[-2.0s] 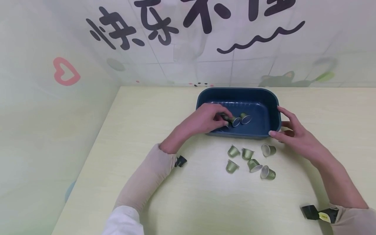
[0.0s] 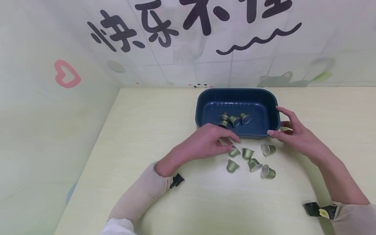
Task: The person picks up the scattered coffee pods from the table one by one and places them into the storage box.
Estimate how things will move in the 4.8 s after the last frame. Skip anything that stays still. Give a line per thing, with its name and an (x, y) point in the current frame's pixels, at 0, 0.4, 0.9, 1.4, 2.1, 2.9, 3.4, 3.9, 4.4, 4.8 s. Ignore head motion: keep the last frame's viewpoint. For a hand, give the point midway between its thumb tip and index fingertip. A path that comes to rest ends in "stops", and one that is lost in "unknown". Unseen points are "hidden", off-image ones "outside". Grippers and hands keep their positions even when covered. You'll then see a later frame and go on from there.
green coffee pod: (234, 152) (234, 152) (234, 152) (234, 153) (232, 156) (238, 159) (238, 159) (237, 147) (236, 137) (233, 130)
left hand: (231, 147) (232, 151) (229, 154) (229, 155) (228, 157) (235, 164) (235, 162) (233, 151) (231, 140) (229, 132)

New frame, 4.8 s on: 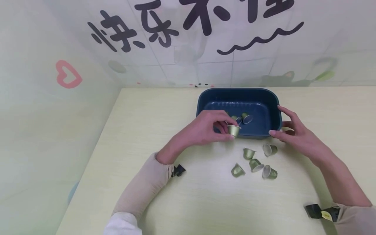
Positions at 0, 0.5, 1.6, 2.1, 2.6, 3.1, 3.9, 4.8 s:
green coffee pod: (234, 131) (231, 126) (236, 121) (236, 121) (238, 123) (236, 126) (234, 126) (236, 131)
left hand: (230, 133) (227, 127) (231, 121) (231, 123) (234, 124) (233, 126) stops

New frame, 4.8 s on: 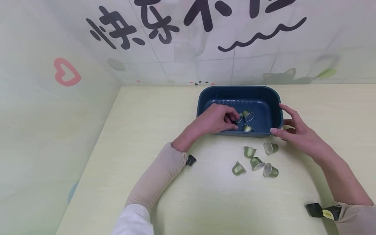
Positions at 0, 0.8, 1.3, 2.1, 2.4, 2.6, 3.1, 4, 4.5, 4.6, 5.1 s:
left hand: (233, 125) (229, 118) (220, 118) (211, 117) (207, 118) (204, 118) (201, 117) stops
right hand: (271, 116) (274, 117) (275, 120) (275, 131) (274, 138) (273, 141) (270, 142) (264, 148) stops

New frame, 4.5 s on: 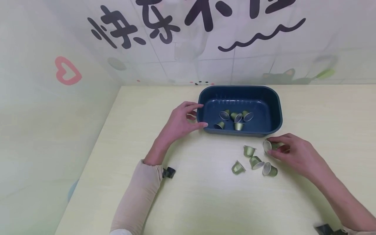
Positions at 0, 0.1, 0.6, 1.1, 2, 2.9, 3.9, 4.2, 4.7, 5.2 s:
green coffee pod: (270, 146) (270, 146) (269, 147) (269, 147) (266, 139) (262, 125) (256, 114) (253, 111) (249, 111) (243, 111)
right hand: (263, 147) (262, 148) (262, 147) (262, 146) (261, 138) (256, 124) (250, 113) (247, 110) (243, 110) (236, 110)

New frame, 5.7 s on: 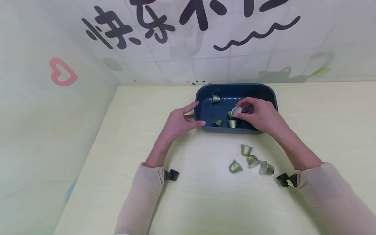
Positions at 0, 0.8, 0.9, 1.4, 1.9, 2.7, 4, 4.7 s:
right hand: (230, 111) (230, 113) (230, 114) (229, 114) (229, 113) (239, 116) (255, 126) (260, 139)

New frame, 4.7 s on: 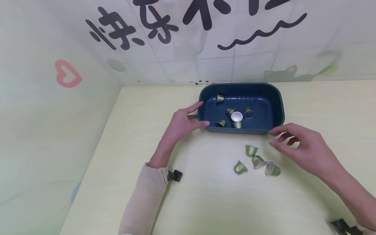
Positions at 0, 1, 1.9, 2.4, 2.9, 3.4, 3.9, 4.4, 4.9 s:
green coffee pod: (273, 169) (273, 169) (273, 167) (272, 164) (273, 157) (274, 150) (273, 141) (270, 133) (267, 121)
right hand: (265, 140) (264, 159) (263, 167) (264, 165) (266, 157) (266, 150) (265, 141) (261, 132) (258, 121)

